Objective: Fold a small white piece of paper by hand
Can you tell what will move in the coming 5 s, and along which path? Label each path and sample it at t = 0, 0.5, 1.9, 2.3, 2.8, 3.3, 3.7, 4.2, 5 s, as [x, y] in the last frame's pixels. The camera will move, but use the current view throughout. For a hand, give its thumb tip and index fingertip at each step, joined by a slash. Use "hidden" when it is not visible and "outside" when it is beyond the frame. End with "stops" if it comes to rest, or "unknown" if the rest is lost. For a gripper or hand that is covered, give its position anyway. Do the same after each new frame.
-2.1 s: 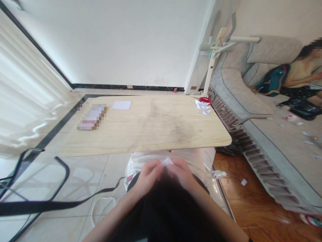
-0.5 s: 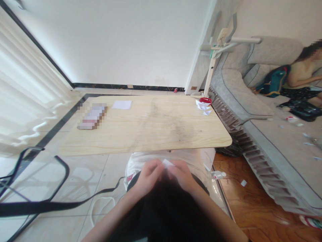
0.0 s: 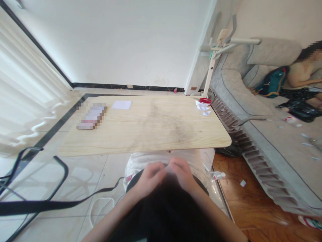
small folded white paper: [168, 169] [166, 162] [164, 160] stops
left hand: [167, 169]/[162, 181] [163, 163]/[159, 177] [160, 158]/[159, 171] [162, 159]/[164, 163] [162, 159]/[163, 159] [160, 158]/[161, 158] [161, 158]/[164, 155] [164, 163]/[163, 154] [162, 162]/[164, 154]
right hand: [170, 164]/[175, 174] [166, 162]/[169, 173] [167, 161]/[168, 168] [168, 160]/[167, 158] [170, 160]/[168, 160] [168, 162]/[165, 158] stops

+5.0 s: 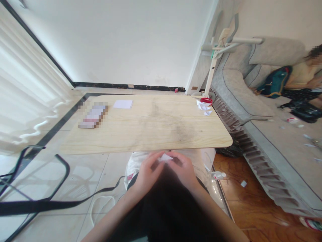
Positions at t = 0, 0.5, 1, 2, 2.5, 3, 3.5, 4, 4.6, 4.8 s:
left hand: [163, 162]/[165, 153] [163, 161]/[163, 155] [161, 160]/[163, 156] [163, 160]/[163, 154] [163, 158]/[163, 163] [164, 159]/[163, 159] [165, 162]/[164, 158] [163, 160]/[164, 154] stops

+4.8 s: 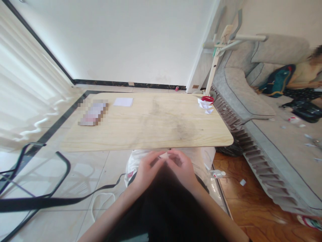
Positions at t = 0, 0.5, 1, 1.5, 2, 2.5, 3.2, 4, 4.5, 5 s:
left hand: [164, 158]/[167, 154] [163, 158]/[168, 154] [164, 159]/[167, 153] [163, 160]/[167, 154] [166, 158]/[171, 156] [167, 160]/[166, 154] [166, 159]/[166, 154] [164, 156]/[166, 162] [166, 156]/[168, 161] [161, 155]/[163, 155]
right hand: [167, 160]/[167, 153] [167, 161]/[163, 153] [168, 162]/[164, 155] [168, 162]/[164, 156] [169, 158]/[168, 160] [169, 159]/[166, 156] stops

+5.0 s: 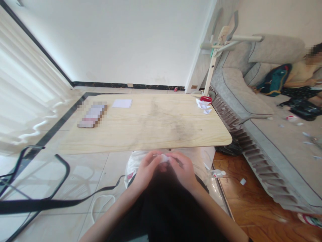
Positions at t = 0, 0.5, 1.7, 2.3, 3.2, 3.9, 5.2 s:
left hand: [161, 156]/[162, 156] [160, 155]/[163, 154] [163, 161]/[165, 150] [162, 162]/[166, 151] [165, 161]/[166, 155] [165, 159]/[167, 158] [166, 158]/[169, 159]

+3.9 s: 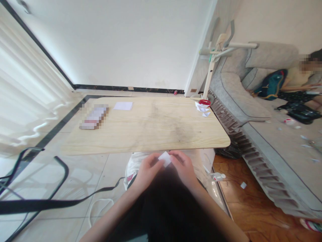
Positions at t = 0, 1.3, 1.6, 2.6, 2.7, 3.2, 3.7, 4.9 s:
left hand: [165, 160]/[166, 159] [166, 159]/[169, 160] [164, 158]/[166, 165] [160, 155]/[163, 164] [162, 156]/[164, 165] [161, 158]/[161, 148] [165, 163]/[165, 153] [163, 158]/[162, 157]

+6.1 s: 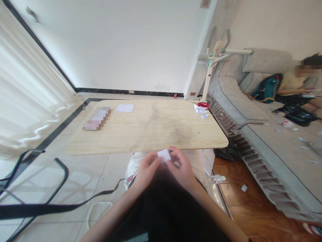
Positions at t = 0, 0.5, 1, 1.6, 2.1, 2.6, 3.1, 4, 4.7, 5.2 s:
left hand: [163, 157]/[163, 157] [163, 158]/[165, 163] [161, 157]/[163, 163] [163, 160]/[165, 162] [162, 159]/[162, 155] [166, 159]/[166, 160] [163, 155]/[165, 164] [163, 162]/[167, 161] [164, 161]/[166, 160] [164, 161]/[165, 157]
right hand: [168, 161]/[167, 149] [170, 159]/[166, 155] [168, 159]/[167, 158] [171, 158]/[170, 158] [169, 159]/[168, 156] [169, 159]/[166, 159] [169, 156]/[167, 159] stops

